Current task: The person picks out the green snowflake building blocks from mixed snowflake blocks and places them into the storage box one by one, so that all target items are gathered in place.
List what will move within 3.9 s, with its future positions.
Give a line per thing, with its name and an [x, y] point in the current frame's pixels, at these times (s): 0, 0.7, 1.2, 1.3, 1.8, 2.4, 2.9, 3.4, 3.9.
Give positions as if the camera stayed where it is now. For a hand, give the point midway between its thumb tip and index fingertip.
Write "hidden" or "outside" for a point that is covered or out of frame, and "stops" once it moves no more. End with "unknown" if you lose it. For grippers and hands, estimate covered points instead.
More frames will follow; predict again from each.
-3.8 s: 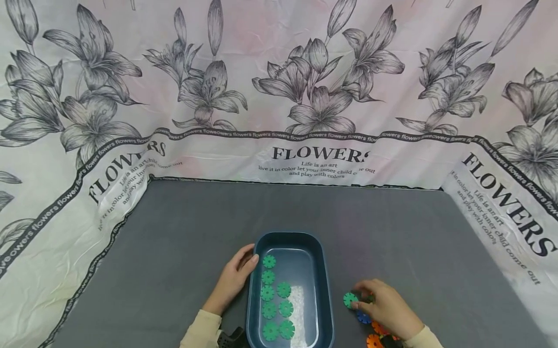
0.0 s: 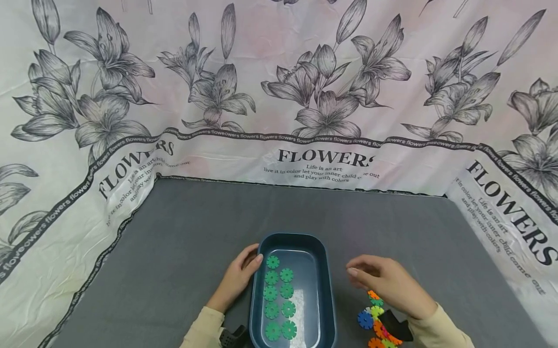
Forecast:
green snowflake block: [377, 301] [377, 301] [382, 297] [380, 294] [383, 283] [327, 254] [295, 253] [286, 260] [285, 261]
orange snowflake block: [374, 294] [374, 294] [372, 290] [369, 289] [365, 286] [365, 286] hidden hidden hidden
right hand: [348, 270] [383, 303] [379, 295] [382, 294] [389, 279] [336, 249] [302, 246] [292, 253] [293, 254]

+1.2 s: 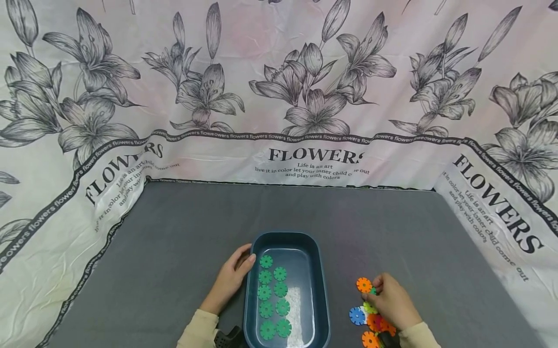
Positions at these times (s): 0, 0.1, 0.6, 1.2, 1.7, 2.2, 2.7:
green snowflake block: [373, 291] [371, 289] [374, 278] [318, 251] [287, 252] [278, 259] [278, 260]
right hand: [371, 290] [374, 289] [380, 273] [328, 246] [295, 244] [285, 252] [286, 253]

